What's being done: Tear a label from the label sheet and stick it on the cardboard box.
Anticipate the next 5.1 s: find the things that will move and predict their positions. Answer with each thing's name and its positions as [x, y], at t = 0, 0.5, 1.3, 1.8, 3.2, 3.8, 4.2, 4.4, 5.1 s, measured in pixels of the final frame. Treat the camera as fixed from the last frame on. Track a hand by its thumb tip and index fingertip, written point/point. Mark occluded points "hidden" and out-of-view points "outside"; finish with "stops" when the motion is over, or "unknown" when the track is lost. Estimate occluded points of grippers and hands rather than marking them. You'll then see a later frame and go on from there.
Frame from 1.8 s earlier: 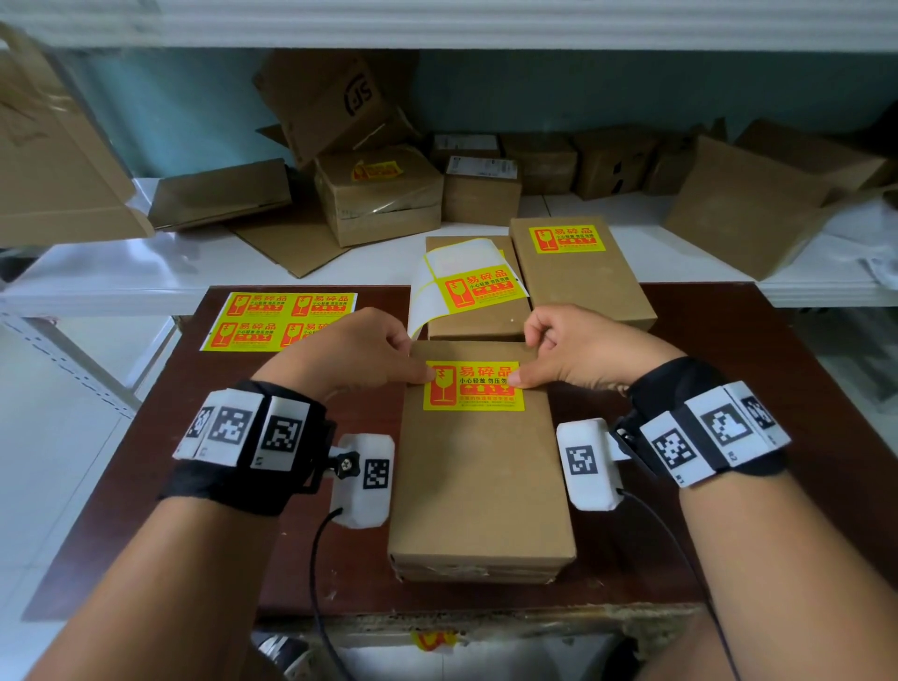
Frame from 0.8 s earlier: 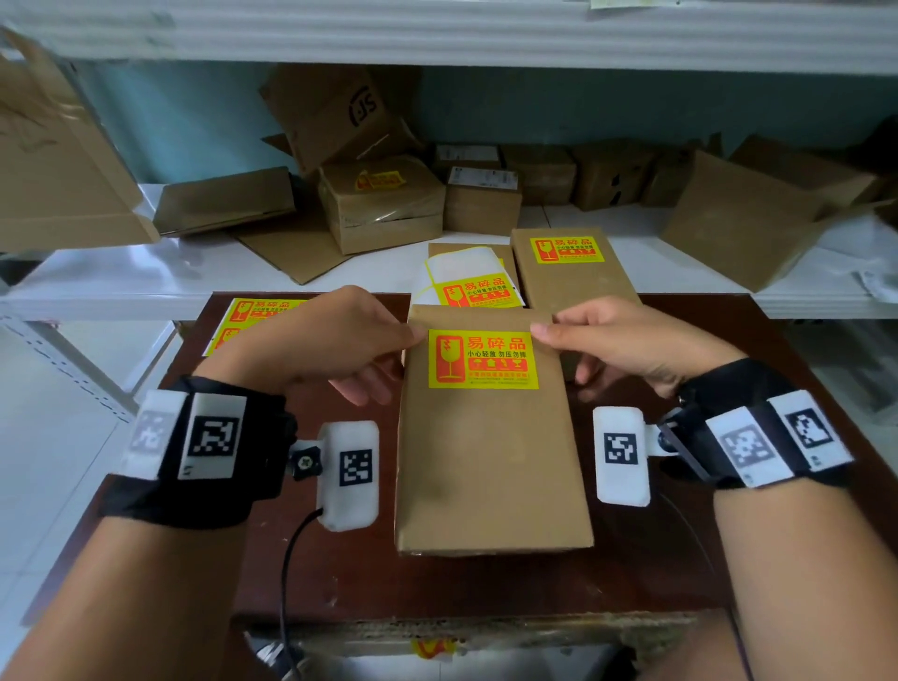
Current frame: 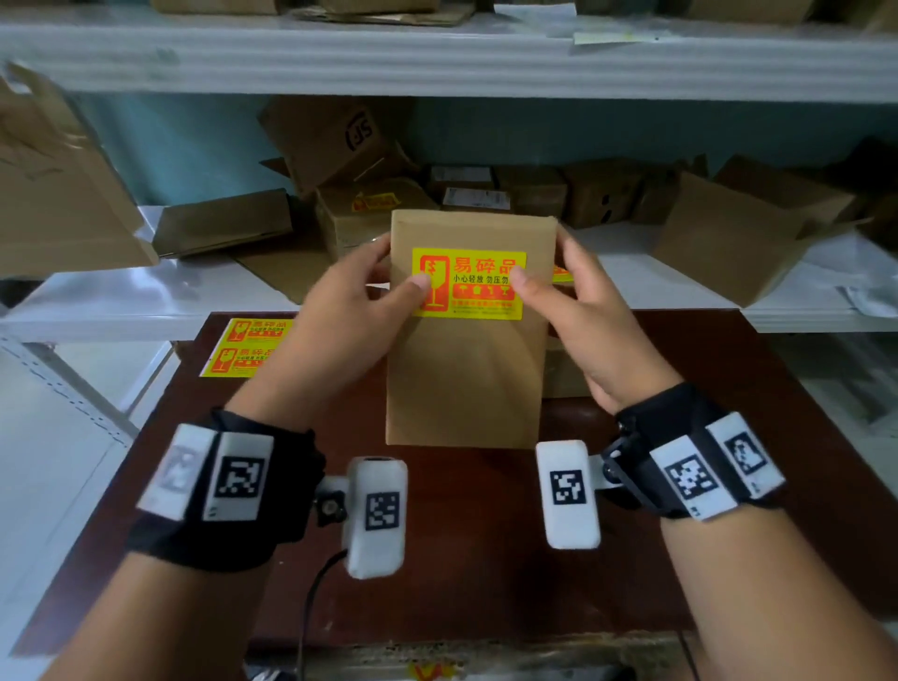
cardboard box with yellow fragile label: [469, 333] [449, 333] [458, 334] [496, 343] [448, 352] [461, 352] [458, 350] [455, 354] [471, 340]
left hand: [429, 271]/[415, 236] [432, 274]/[380, 228] [405, 259]/[387, 231] [427, 255]/[416, 219] [394, 259]/[391, 247] [404, 265]/[394, 249] [396, 263]/[389, 247] [435, 286]/[400, 253] [455, 304]/[408, 207]
right hand: [508, 267]/[526, 222] [473, 274]/[500, 236] [494, 278]/[522, 239] [484, 264]/[552, 242] [518, 265]/[522, 264] [514, 277]/[510, 270] [497, 290]/[508, 258] [468, 304]/[504, 262] [483, 274]/[555, 248]

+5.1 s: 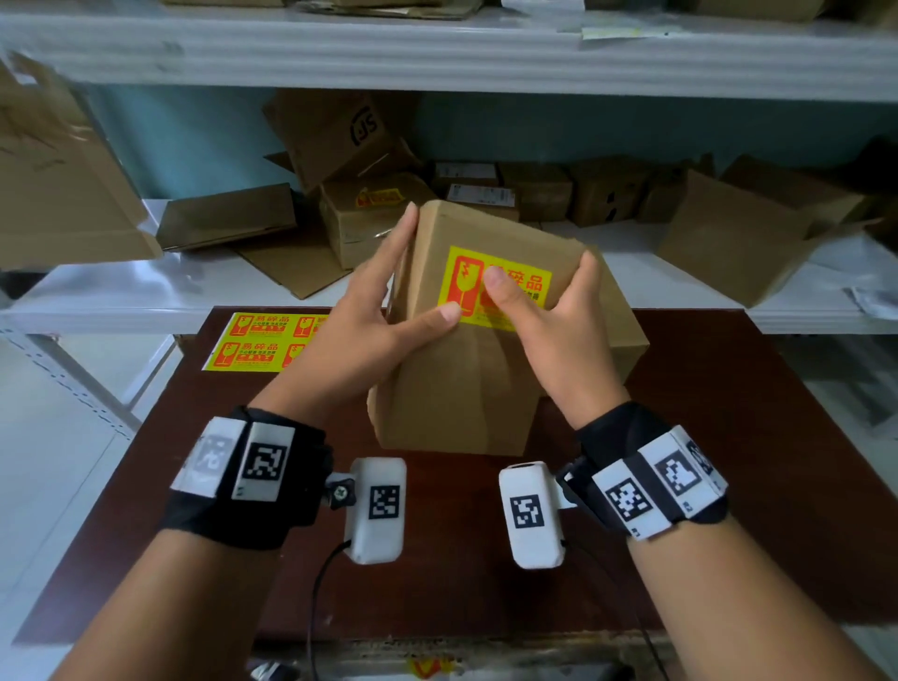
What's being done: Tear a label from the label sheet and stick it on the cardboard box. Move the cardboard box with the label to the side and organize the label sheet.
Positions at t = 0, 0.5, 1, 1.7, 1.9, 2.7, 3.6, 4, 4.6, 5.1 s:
cardboard box with yellow fragile label: [474, 337] [489, 337] [500, 338] [503, 335] [497, 330] [450, 336] [443, 348] [461, 353] [540, 320] [717, 290]
left hand: [459, 301]/[413, 202] [470, 314]/[415, 202] [505, 331]/[435, 204] [504, 320]/[425, 201] [493, 312]/[415, 201] [442, 301]/[403, 234] [408, 296]/[397, 252] [432, 302]/[401, 255] [470, 292]/[444, 269] [717, 280]/[669, 257]
right hand: [488, 271]/[560, 245] [518, 255]/[565, 242] [507, 248]/[572, 243] [515, 238]/[554, 234] [525, 257]/[550, 240] [512, 305]/[536, 238] [505, 311]/[524, 257] [495, 313]/[528, 305] [589, 322]/[616, 262] [826, 274]/[790, 262]

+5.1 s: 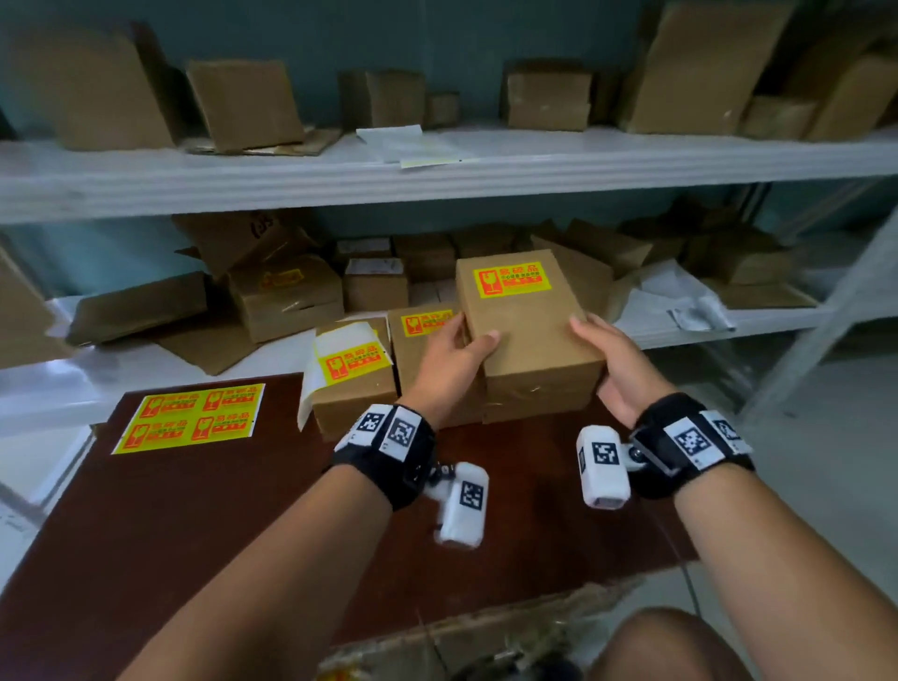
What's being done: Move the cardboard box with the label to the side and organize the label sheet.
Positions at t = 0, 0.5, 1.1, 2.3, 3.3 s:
cardboard box with yellow fragile label: [529, 331] [550, 339] [522, 361] [530, 359] [530, 359]
mostly peeled white label sheet: [345, 361] [345, 361] [345, 361] [285, 359] [197, 421]
left hand: [501, 330]/[482, 314] [527, 348]/[509, 334] [428, 329]/[434, 320] [276, 375]/[276, 355] [144, 444]/[149, 424]
right hand: [567, 318]/[554, 310] [582, 337]/[583, 326] [548, 350]/[551, 346] [308, 359]/[326, 355] [254, 417]/[259, 421]

